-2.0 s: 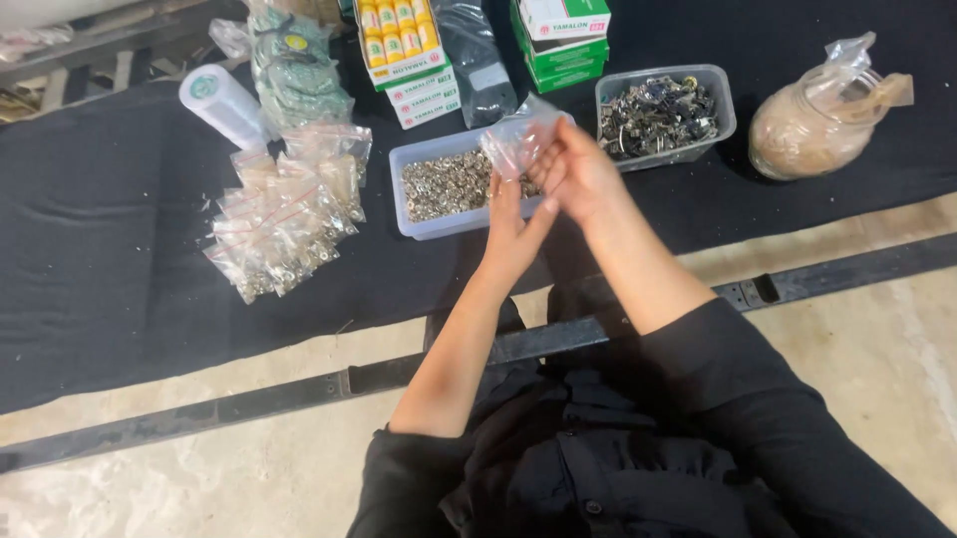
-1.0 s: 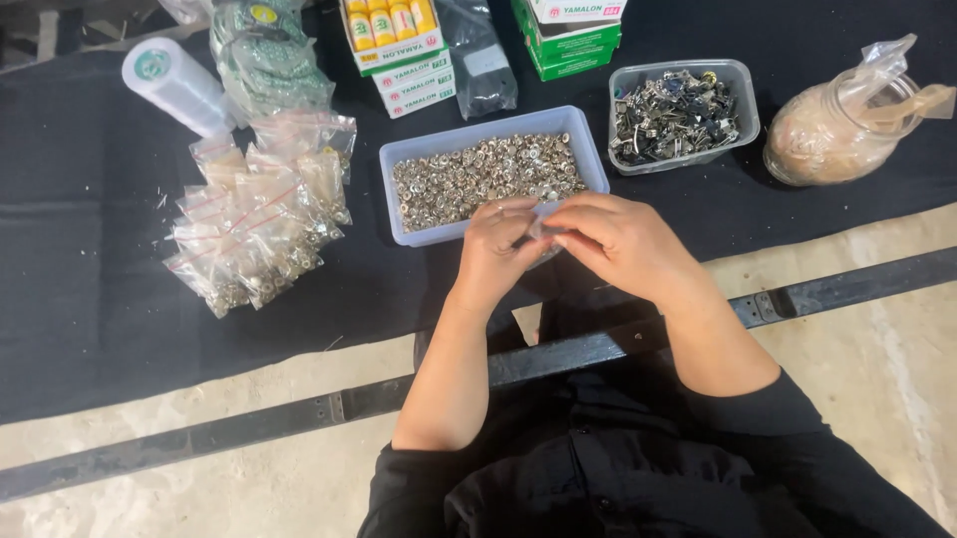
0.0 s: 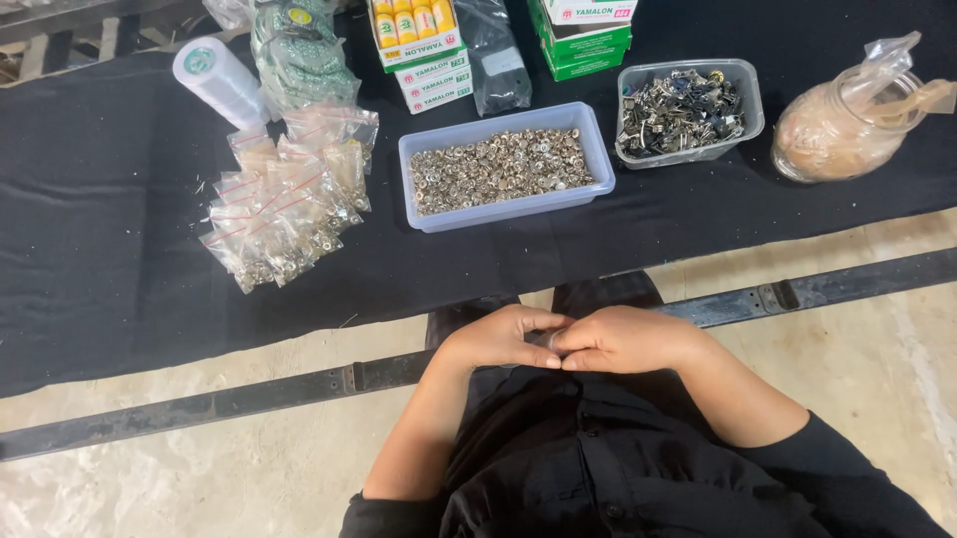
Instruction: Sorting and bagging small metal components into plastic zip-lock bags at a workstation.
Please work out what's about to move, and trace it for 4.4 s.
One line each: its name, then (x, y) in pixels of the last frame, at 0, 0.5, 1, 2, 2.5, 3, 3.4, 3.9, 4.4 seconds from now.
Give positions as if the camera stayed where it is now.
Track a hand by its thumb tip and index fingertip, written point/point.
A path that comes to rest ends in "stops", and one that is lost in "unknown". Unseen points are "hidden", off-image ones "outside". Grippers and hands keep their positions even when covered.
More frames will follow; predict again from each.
small clear zip-lock bag: (550, 341) (537, 321) (529, 326) (472, 153) (483, 158) stops
left hand: (563, 373)/(579, 329) (547, 342)/(555, 310) (542, 336)/(551, 300) (493, 161)/(467, 121) (499, 169)/(480, 131) stops
right hand: (561, 368)/(565, 366) (559, 300)/(548, 297) (511, 204)/(494, 181) (537, 191)/(512, 167) (527, 138)/(518, 129) (532, 155)/(519, 144) (511, 136)/(501, 129) (507, 147)/(485, 134) (499, 145)/(481, 139)

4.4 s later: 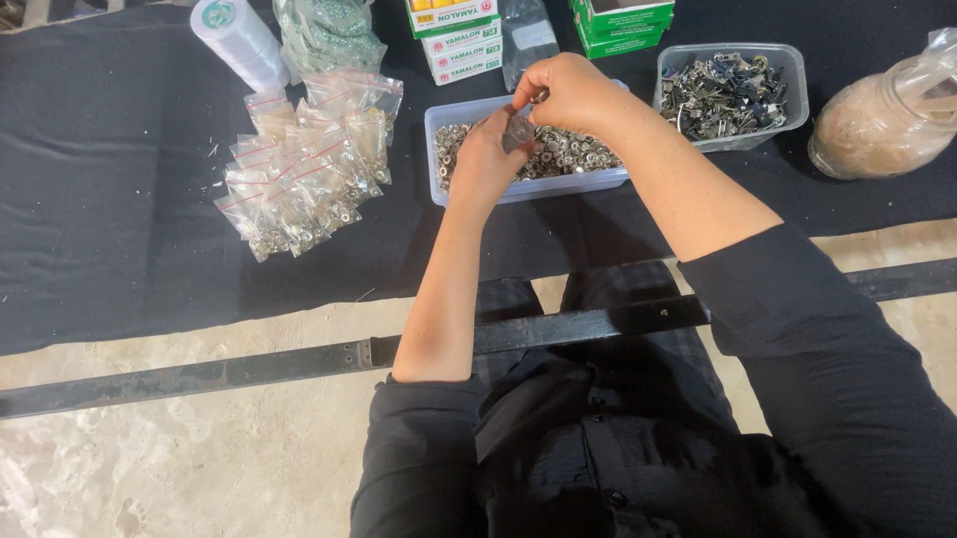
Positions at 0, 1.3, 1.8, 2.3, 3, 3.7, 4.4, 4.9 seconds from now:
small clear zip-lock bag: (519, 133) (515, 131) (516, 132) (520, 129) (518, 131) (519, 131) (533, 138) (573, 127)
left hand: (535, 143)/(518, 108) (531, 143)/(515, 105) (533, 143)/(515, 105) (533, 145)/(517, 110) (532, 143)/(517, 110) (534, 142)/(516, 110) (502, 106)/(523, 85) (584, 157)/(580, 129)
right hand: (535, 121)/(517, 114) (563, 124)/(552, 114) (569, 131)/(558, 122) (538, 106)/(533, 97) (537, 115)/(517, 108) (527, 96)/(506, 97) (565, 101)/(546, 95) (589, 91)/(588, 97)

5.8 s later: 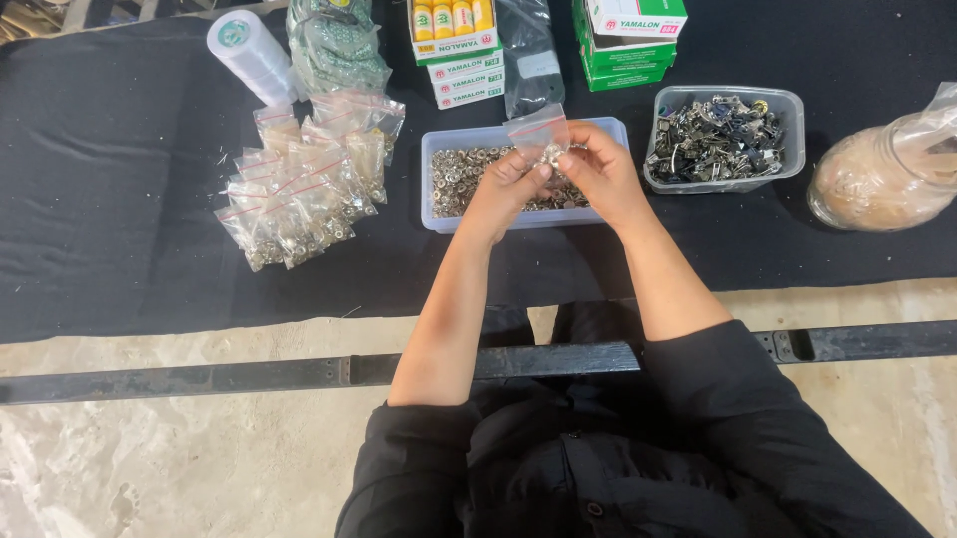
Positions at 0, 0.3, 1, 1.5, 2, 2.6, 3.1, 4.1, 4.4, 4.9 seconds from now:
small clear zip-lock bag: (541, 140) (542, 143) (550, 171) (549, 178) (523, 189) (233, 271) (250, 233) stops
left hand: (553, 165)/(558, 151) (554, 163)/(560, 151) (551, 162)/(561, 152) (536, 157)/(557, 156) (503, 178)/(528, 172) (201, 255)/(226, 259) (221, 281)/(193, 272) (246, 266)/(206, 261) (238, 236)/(219, 223) (233, 234)/(195, 222)
right hand: (554, 157)/(556, 149) (555, 156)/(558, 158) (569, 143)/(571, 152) (564, 149)/(567, 157) (567, 162)/(570, 143) (608, 300)/(599, 292) (617, 299)/(607, 295) (621, 306)/(611, 301) (616, 306)/(606, 302) unknown

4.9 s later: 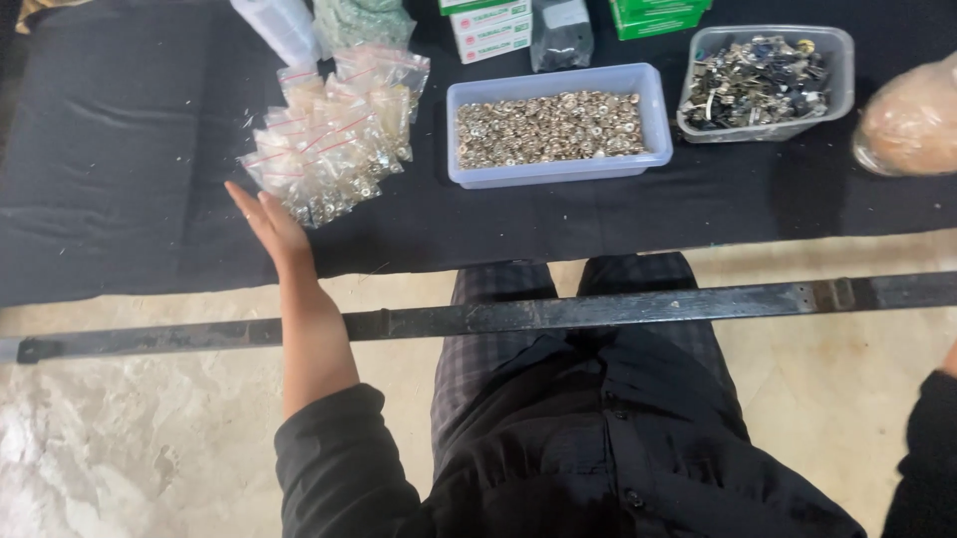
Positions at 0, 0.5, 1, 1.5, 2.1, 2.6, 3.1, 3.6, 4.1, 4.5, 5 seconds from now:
small clear zip-lock bag: hidden outside outside (606, 145) (598, 152) (599, 176) (606, 190) (607, 213) (607, 232) (593, 269) (570, 257)
left hand: (263, 197)/(226, 185) (264, 190)/(231, 180) (259, 178)/(227, 163) (636, 175)/(587, 101) (568, 159)/(590, 129) (559, 179)/(592, 160) (575, 190)/(611, 173) (634, 252)/(616, 150) (634, 263)/(627, 204) (616, 290)/(621, 243) (587, 277)/(580, 238)

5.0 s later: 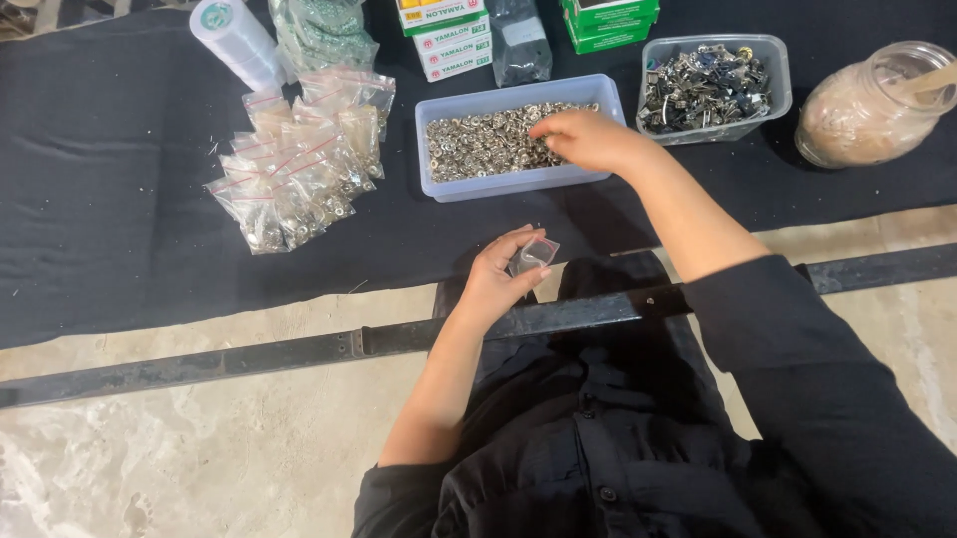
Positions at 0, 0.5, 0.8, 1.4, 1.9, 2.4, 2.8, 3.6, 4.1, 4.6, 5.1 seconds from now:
small clear zip-lock bag: (534, 259) (475, 128) (484, 104) (510, 121) (515, 122) (515, 121) (514, 122) (514, 122) (510, 123) stops
left hand: (551, 276)/(542, 239) (495, 140)/(476, 107) (502, 111)/(488, 84) (517, 135)/(507, 102) stops
right hand: (547, 142)/(532, 137) (523, 168)/(517, 160) (548, 157)/(532, 149) (551, 120)/(544, 111) (550, 109)/(539, 97) (535, 109)/(521, 92) (532, 107)/(520, 98) (529, 102)/(517, 97) (528, 99)/(512, 93) (536, 118)/(516, 118) (528, 124)/(517, 121)

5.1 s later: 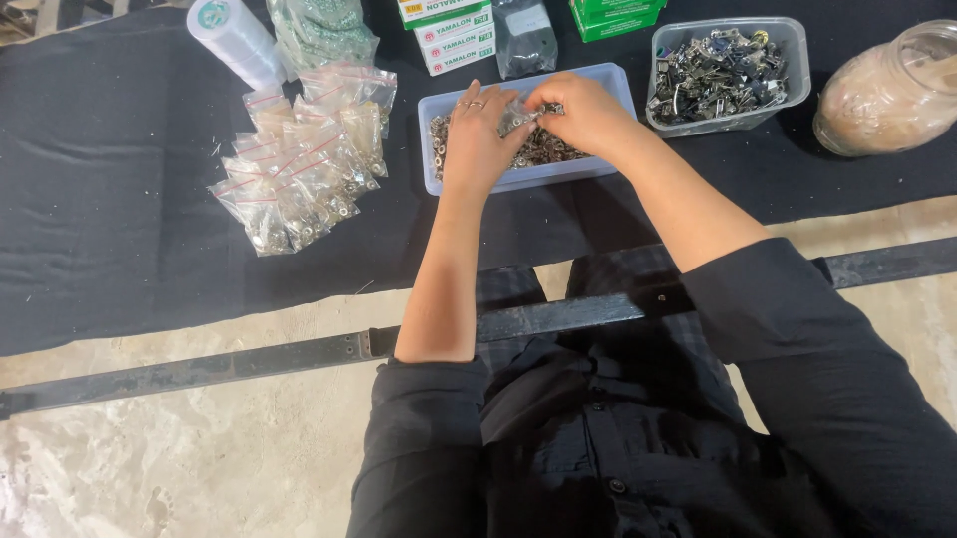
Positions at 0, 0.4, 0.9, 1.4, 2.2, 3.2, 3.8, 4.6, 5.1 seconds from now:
small clear zip-lock bag: (516, 117) (515, 117) (518, 104) (528, 102) (518, 95) (536, 109) stops
left hand: (528, 128)/(515, 95) (535, 127)/(520, 95) (527, 119)/(519, 120) (532, 131)/(525, 136) (531, 126)/(522, 111) (528, 126)/(510, 148) (526, 127)/(514, 149) (517, 121)/(504, 145) (529, 130)/(517, 140)
right hand: (540, 117)/(528, 115) (521, 102)/(524, 106) (540, 96)/(524, 81) (549, 87)/(541, 84) (545, 126)/(548, 129) (542, 125)/(544, 129) (547, 113)/(547, 124) (551, 111)/(559, 132) (552, 110)/(547, 122)

